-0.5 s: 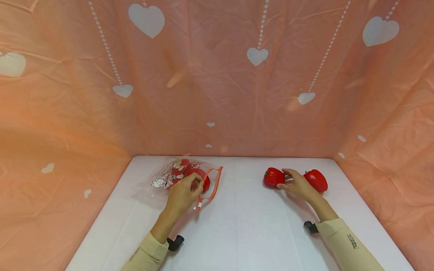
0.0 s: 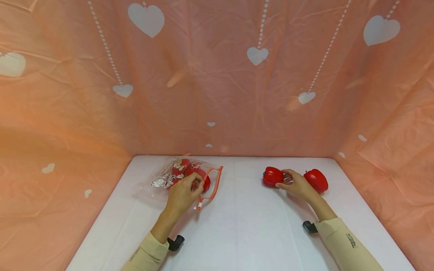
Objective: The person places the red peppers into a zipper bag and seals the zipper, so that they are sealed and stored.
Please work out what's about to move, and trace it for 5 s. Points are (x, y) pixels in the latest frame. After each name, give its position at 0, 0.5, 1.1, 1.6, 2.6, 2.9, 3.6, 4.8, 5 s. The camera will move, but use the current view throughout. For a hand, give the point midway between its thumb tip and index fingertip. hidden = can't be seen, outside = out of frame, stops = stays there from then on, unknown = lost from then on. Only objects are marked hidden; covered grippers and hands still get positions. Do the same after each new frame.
red bell pepper: (273, 177) (270, 178) (262, 180) (251, 182) (232, 186) (226, 187) (218, 186) (209, 188) (208, 188)
right hand: (276, 180) (274, 180) (265, 183) (255, 185) (236, 189) (230, 191) (223, 189) (210, 191) (209, 190)

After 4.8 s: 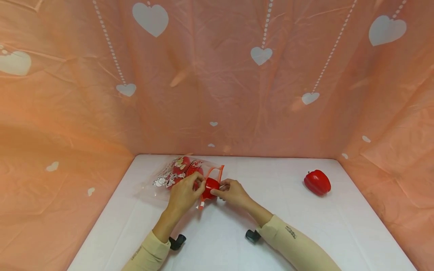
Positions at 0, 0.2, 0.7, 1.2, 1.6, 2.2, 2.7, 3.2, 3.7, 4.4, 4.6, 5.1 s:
red bell pepper: (211, 188) (210, 188) (207, 188) (203, 189) (198, 187) hidden hidden hidden hidden hidden hidden hidden
right hand: (212, 190) (211, 190) (212, 191) (207, 191) (203, 192) (200, 192) (205, 191) (214, 190) (226, 189) (253, 187) (260, 187) (279, 184)

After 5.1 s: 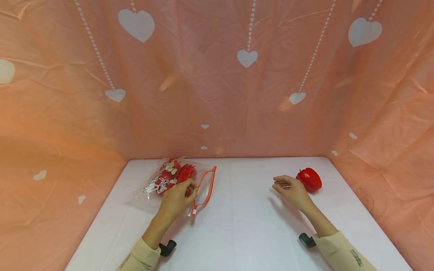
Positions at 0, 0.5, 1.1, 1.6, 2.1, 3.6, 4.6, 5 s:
red bell pepper: (309, 180) (309, 180) (309, 180) (309, 180) (309, 180) (297, 178) (273, 177) (263, 178)
right hand: (271, 184) (285, 180) (301, 174) (308, 176) (310, 180) (301, 180) (277, 179) (266, 181)

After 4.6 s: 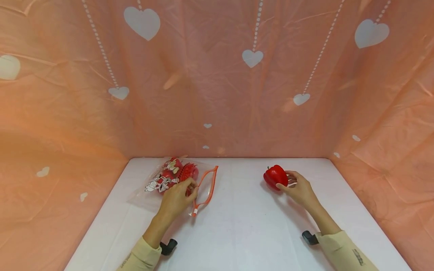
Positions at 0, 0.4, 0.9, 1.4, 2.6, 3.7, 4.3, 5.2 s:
red bell pepper: (275, 178) (265, 179) (250, 184) (235, 187) (212, 190) (206, 191) (201, 191) (196, 190)
right hand: (279, 180) (268, 181) (253, 186) (238, 189) (214, 192) (212, 192) (205, 191) (201, 192)

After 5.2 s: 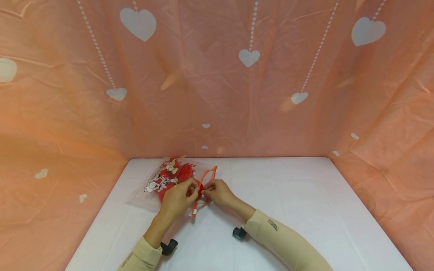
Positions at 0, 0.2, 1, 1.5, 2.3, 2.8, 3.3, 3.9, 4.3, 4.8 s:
left hand: (195, 191) (195, 191) (195, 191) (196, 192) (191, 201) (184, 211) (180, 221) (182, 228) (185, 229) (187, 228)
right hand: (200, 192) (200, 191) (198, 190) (204, 191) (206, 203) (203, 211) (197, 216) (191, 217) stops

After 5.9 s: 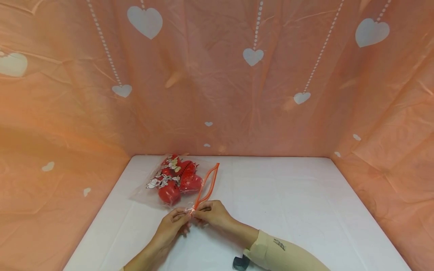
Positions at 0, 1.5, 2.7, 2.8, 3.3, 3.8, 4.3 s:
right hand: (190, 214) (194, 209) (199, 198) (199, 197) (203, 191) (204, 187) (206, 182)

